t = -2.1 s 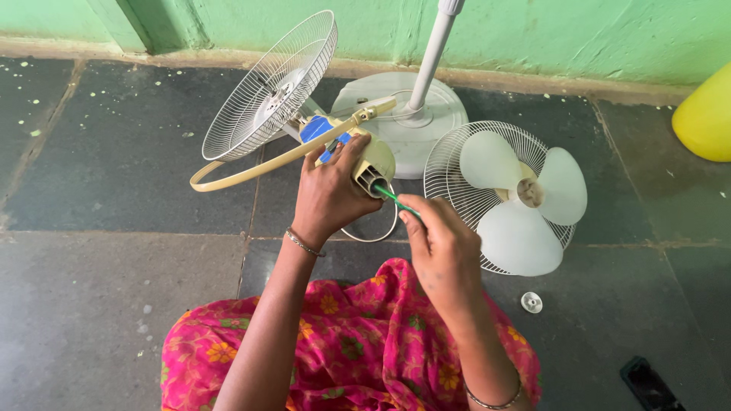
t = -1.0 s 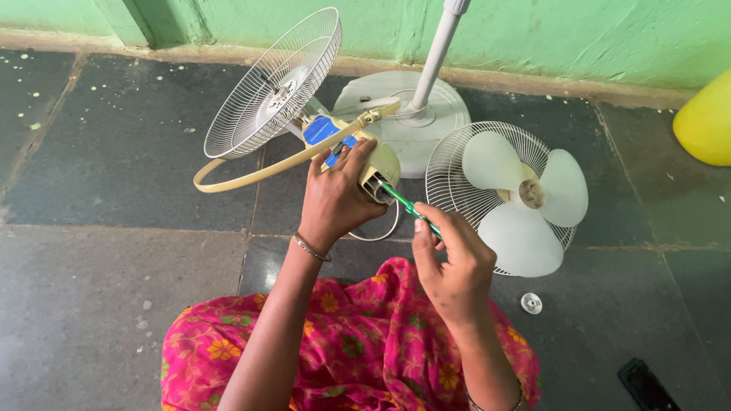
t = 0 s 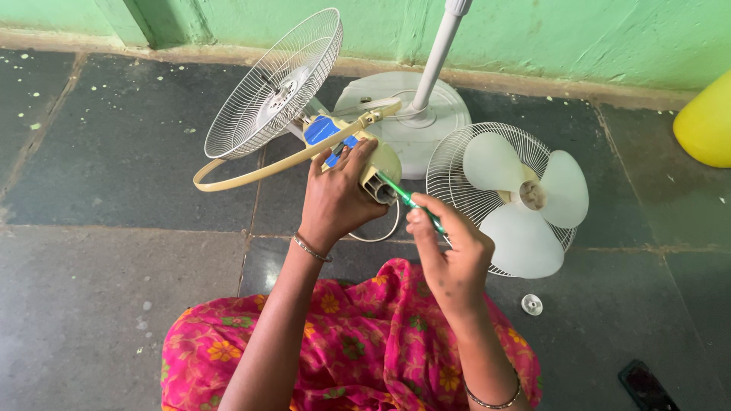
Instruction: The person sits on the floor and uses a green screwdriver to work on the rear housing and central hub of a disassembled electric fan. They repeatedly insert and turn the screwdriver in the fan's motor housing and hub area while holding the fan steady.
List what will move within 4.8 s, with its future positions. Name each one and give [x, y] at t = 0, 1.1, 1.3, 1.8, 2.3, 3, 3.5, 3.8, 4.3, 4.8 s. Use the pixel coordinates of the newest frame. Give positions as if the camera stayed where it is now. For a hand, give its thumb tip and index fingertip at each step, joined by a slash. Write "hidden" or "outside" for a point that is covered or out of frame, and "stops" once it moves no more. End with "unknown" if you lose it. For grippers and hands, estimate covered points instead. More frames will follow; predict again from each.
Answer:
green screwdriver: [409, 201] [409, 203] [425, 208] [401, 204] [429, 203] [382, 194] [477, 200] [489, 197] [477, 224] [473, 219]
fan head with rear wire grille and blue control panel: [306, 112] [307, 114] [306, 114] [306, 113] [304, 113] [306, 113] [307, 115] [313, 115] [323, 116] [324, 115]
left hand: [387, 200]/[372, 142] [387, 200]/[372, 142] [387, 201]/[372, 143] [389, 201]/[372, 143] [385, 202]/[371, 143] [391, 200]/[373, 143] [388, 203]/[375, 142] [405, 197]/[386, 140] [412, 197]/[393, 143] [410, 202]/[393, 146]
right hand: [418, 214]/[419, 194] [409, 207]/[405, 194] [435, 212]/[427, 202] [400, 208]/[400, 197] [449, 204]/[436, 196] [386, 211]/[388, 195] [490, 212]/[489, 197] [490, 209]/[493, 197] [471, 238]/[471, 229] [469, 225]/[467, 219]

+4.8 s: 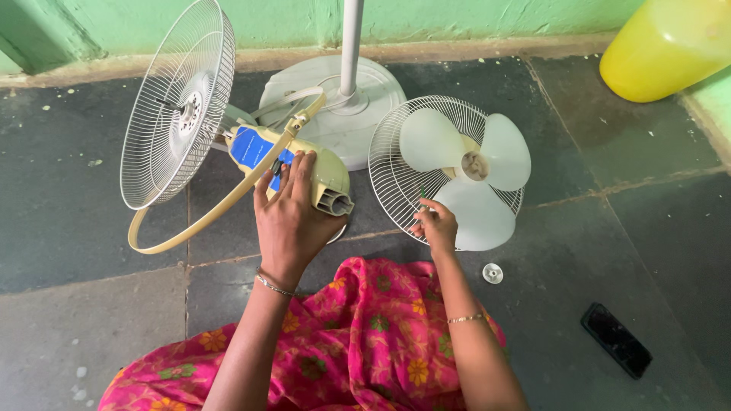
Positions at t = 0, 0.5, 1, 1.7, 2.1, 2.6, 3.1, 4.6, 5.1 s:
green screwdriver: [426, 202] [416, 211] hidden hidden hidden [417, 221] [390, 188] [346, 177] [345, 176]
fan head with rear wire grille and blue control panel: [222, 131] [212, 139] [210, 151] [244, 159] [262, 162] stops
left hand: [343, 208]/[309, 152] [346, 221]/[314, 168] [347, 246]/[319, 200] [348, 262]/[334, 227] [351, 253]/[326, 222] [341, 217]/[306, 195] [333, 206]/[296, 183] [338, 211]/[309, 188] [329, 197]/[301, 171]
right hand: [423, 210]/[421, 203] [414, 225]/[413, 217] [354, 223]/[343, 216] [400, 228]/[397, 228] [412, 226]/[405, 235] [405, 233]/[412, 230] [375, 219]/[384, 194] [342, 210]/[346, 184] [345, 207]/[345, 184]

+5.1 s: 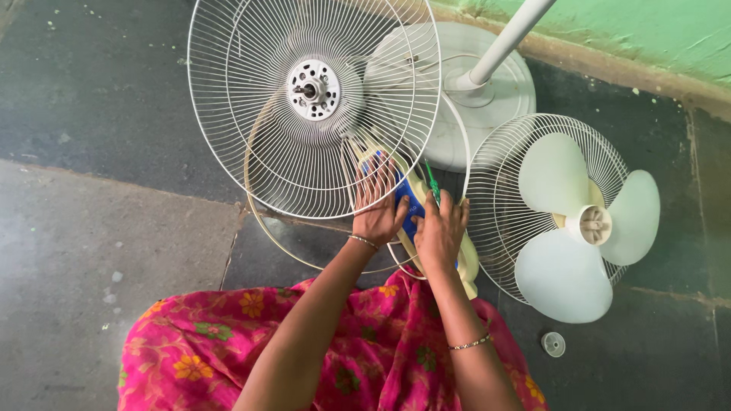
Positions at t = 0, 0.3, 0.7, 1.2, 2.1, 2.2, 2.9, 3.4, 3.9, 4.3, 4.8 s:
green screwdriver: [433, 184] [431, 184] [431, 184] [431, 192] [355, 201] [357, 202] [375, 220] [375, 180] [368, 155] [366, 174] [474, 196]
fan head with rear wire grille and blue control panel: [349, 135] [350, 135] [349, 137] [349, 148] [354, 139] [355, 140] [366, 154] [369, 152] [369, 148] stops
left hand: [407, 200]/[388, 160] [412, 194]/[390, 156] [415, 198]/[391, 160] [389, 263]/[377, 226] [261, 190]/[242, 188] [260, 190]/[245, 189] [275, 208]/[276, 209] [327, 228]/[297, 194] [342, 222]/[302, 184] [345, 222]/[300, 180] [353, 221]/[316, 184]
right hand: [419, 217]/[431, 192] [418, 219]/[430, 192] [421, 222]/[429, 194] [412, 224]/[431, 198] [358, 232]/[355, 208] [361, 231]/[357, 211] [375, 252]/[377, 228] [378, 189]/[378, 173] [370, 155]/[374, 151] [363, 184]/[368, 168] [462, 200]/[465, 195]

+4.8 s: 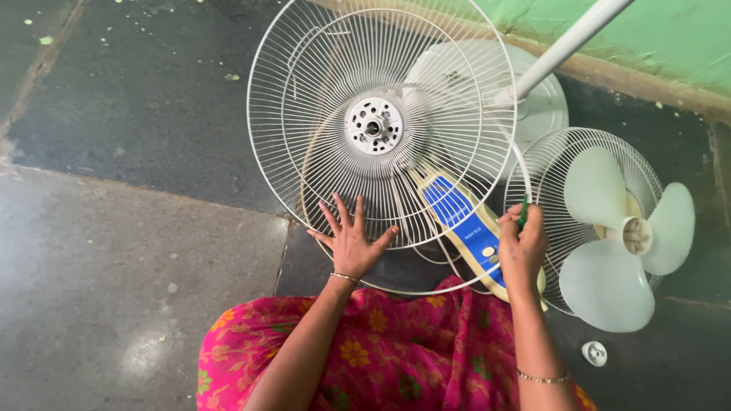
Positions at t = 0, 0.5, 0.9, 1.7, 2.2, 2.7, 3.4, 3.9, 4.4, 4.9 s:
green screwdriver: [523, 213] [487, 202] [482, 210] [497, 221] [478, 223] [479, 242] [465, 185] [459, 172] [458, 180] [458, 180]
fan head with rear wire grille and blue control panel: [407, 163] [407, 169] [407, 168] [403, 170] [403, 164] [408, 158] [414, 144] stops
left hand: [396, 234]/[357, 198] [394, 238]/[359, 203] [417, 267]/[394, 207] [374, 244]/[392, 206] [368, 236]/[391, 212] [376, 229]/[398, 212] [399, 222]/[411, 213] stops
right hand: [510, 217]/[513, 212] [466, 198]/[474, 202] [454, 221]/[470, 200] [482, 227]/[482, 217] [461, 233]/[459, 223] [474, 251]/[485, 229] [457, 191]/[465, 180] [462, 180]/[463, 167] [452, 185]/[461, 174] [456, 185]/[461, 174]

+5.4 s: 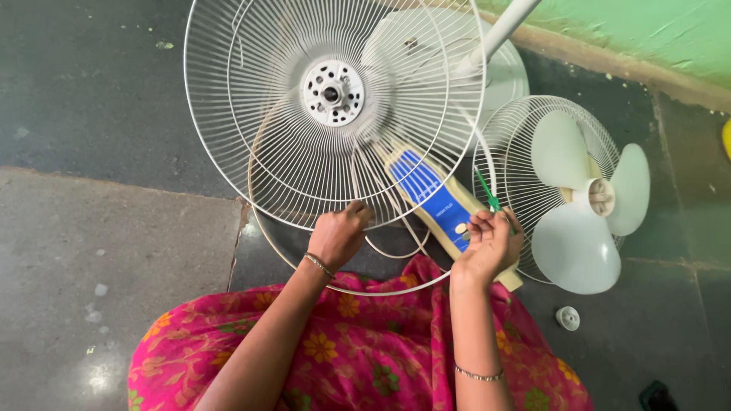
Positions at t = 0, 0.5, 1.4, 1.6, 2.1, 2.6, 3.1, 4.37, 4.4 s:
green screwdriver: [490, 196] [444, 209] [429, 168] [373, 175] [367, 207] [393, 131] [364, 88] [297, 180] [293, 179]
left hand: [362, 221]/[368, 216] [385, 191]/[389, 187] [320, 165]/[297, 158] [307, 169]/[258, 163] [282, 176]/[240, 189] [365, 200]/[328, 168] [368, 213]/[340, 181] [305, 170]/[305, 163] [301, 169]/[302, 163]
right hand: [501, 214]/[507, 211] [457, 217]/[461, 207] [422, 194]/[415, 182] [365, 206]/[366, 182] [365, 231]/[364, 211] [384, 163]/[387, 136] [349, 141]/[370, 99] [349, 134]/[369, 89] [348, 137]/[366, 92]

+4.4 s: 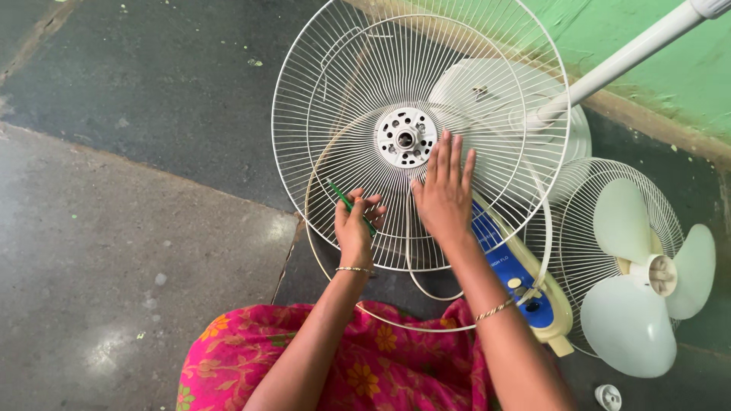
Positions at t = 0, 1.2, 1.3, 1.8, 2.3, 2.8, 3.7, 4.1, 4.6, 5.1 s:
green screwdriver: [349, 205] [329, 198] [331, 196] [331, 196] [331, 196] [332, 195] [339, 193] [349, 198] [358, 215] [377, 217]
fan head with rear wire grille and blue control panel: [436, 177] [441, 177] [443, 176] [441, 177] [443, 177] [441, 177] [439, 177] [441, 189] [450, 194] [450, 192]
left hand: [359, 198]/[360, 192] [344, 196]/[344, 188] [346, 196]/[346, 187] [346, 195]/[346, 187] [346, 195]/[347, 187] [346, 195]/[346, 186] [353, 196]/[356, 188] [358, 200]/[363, 197] [363, 205]/[370, 203] [374, 201]/[392, 199]
right hand: [411, 177]/[439, 139] [425, 183]/[427, 166] [407, 189]/[414, 167] [411, 189]/[414, 184] [403, 196]/[413, 176] [409, 188]/[421, 172] [444, 190]/[439, 185] [515, 225]/[570, 214] [516, 236]/[534, 228] [460, 227]/[496, 192]

